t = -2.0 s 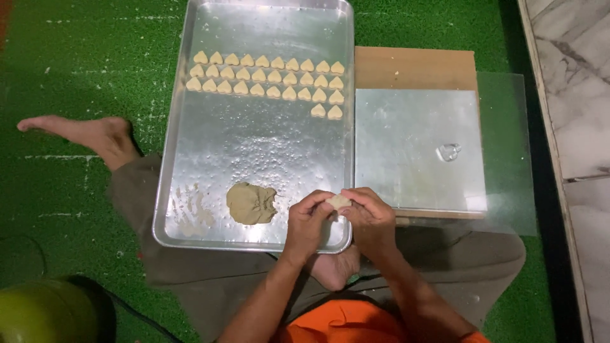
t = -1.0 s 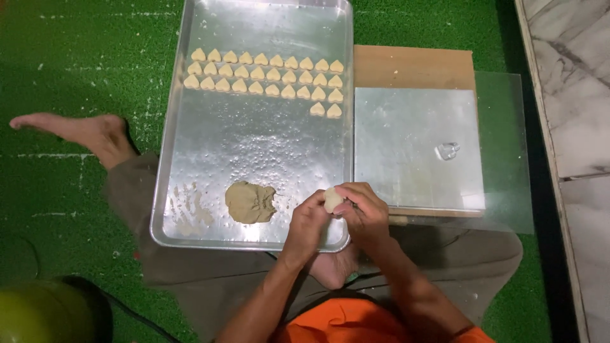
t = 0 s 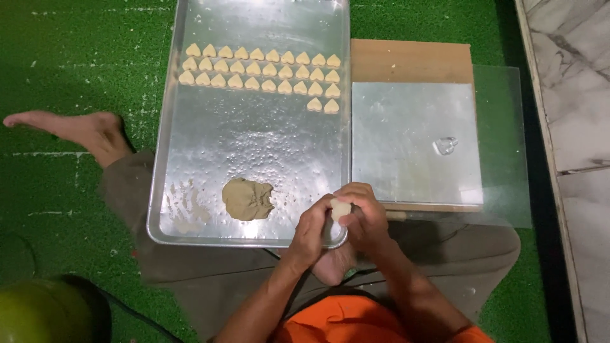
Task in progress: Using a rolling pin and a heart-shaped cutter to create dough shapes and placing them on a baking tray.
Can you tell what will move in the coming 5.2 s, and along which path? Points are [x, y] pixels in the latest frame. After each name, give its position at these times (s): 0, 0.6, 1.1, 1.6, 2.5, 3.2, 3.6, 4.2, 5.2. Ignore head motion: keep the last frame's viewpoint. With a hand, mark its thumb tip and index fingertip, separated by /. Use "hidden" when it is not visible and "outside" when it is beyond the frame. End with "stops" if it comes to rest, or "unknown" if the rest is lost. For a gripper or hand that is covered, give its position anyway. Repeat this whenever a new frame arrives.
small piece of dough: [340, 209] [334, 201] [344, 204] [344, 195] [331, 195] [347, 198] [347, 195] [365, 184] [362, 180]
wooden rolling pin: [395, 215] [395, 215] hidden hidden hidden hidden hidden hidden [356, 227]
left hand: [318, 204]/[344, 216] [333, 207]/[336, 196] [337, 199]/[340, 199] [340, 199]/[340, 188] [327, 192]/[329, 188] [336, 194]/[344, 192] [339, 194]/[341, 188] [372, 178]/[370, 172] [363, 190]/[361, 171]
right hand: [339, 221]/[338, 197] [334, 214]/[333, 210] [343, 202]/[355, 194] [347, 205]/[361, 176] [347, 194]/[353, 181] [349, 203]/[359, 182] [349, 205]/[363, 179] [382, 212]/[380, 227] [367, 231]/[367, 231]

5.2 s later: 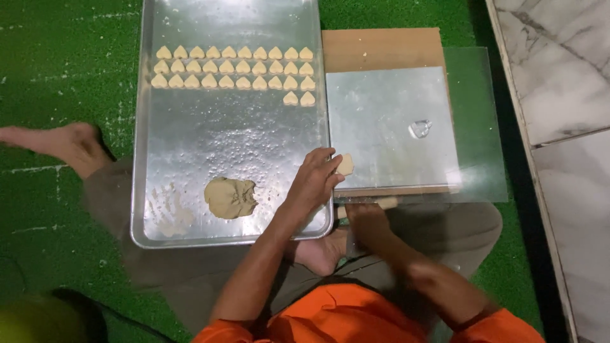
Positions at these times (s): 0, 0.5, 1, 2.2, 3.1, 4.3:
wooden rolling pin: [343, 212] [420, 252] [347, 175] [348, 153] [346, 152] [350, 154]
left hand: [344, 175]/[341, 156] [322, 226]/[330, 209] [307, 186]/[305, 178] [304, 123]/[291, 104] [303, 132]/[293, 111] [307, 126]/[295, 110]
right hand: [355, 214]/[355, 214] [439, 266]/[437, 253] [383, 186]/[382, 167] [378, 119]/[374, 104] [372, 122]/[377, 103] [376, 122]/[381, 102]

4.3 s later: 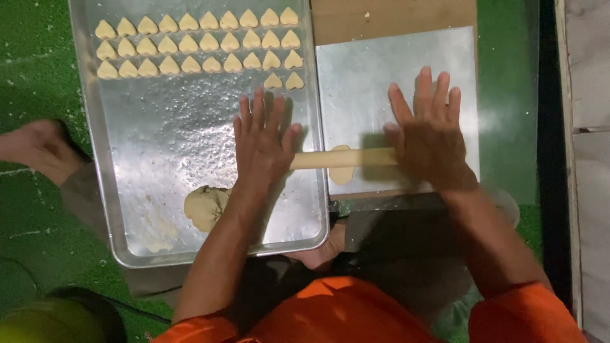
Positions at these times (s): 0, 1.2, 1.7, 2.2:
wooden rolling pin: [353, 158] [353, 179] [351, 148] [349, 148]
left hand: [298, 124]/[283, 98] [306, 174]/[291, 146] [297, 107]/[280, 77] [297, 111]/[283, 84]
right hand: [387, 119]/[395, 84] [386, 168]/[392, 132] [386, 103]/[400, 64] [382, 111]/[396, 72]

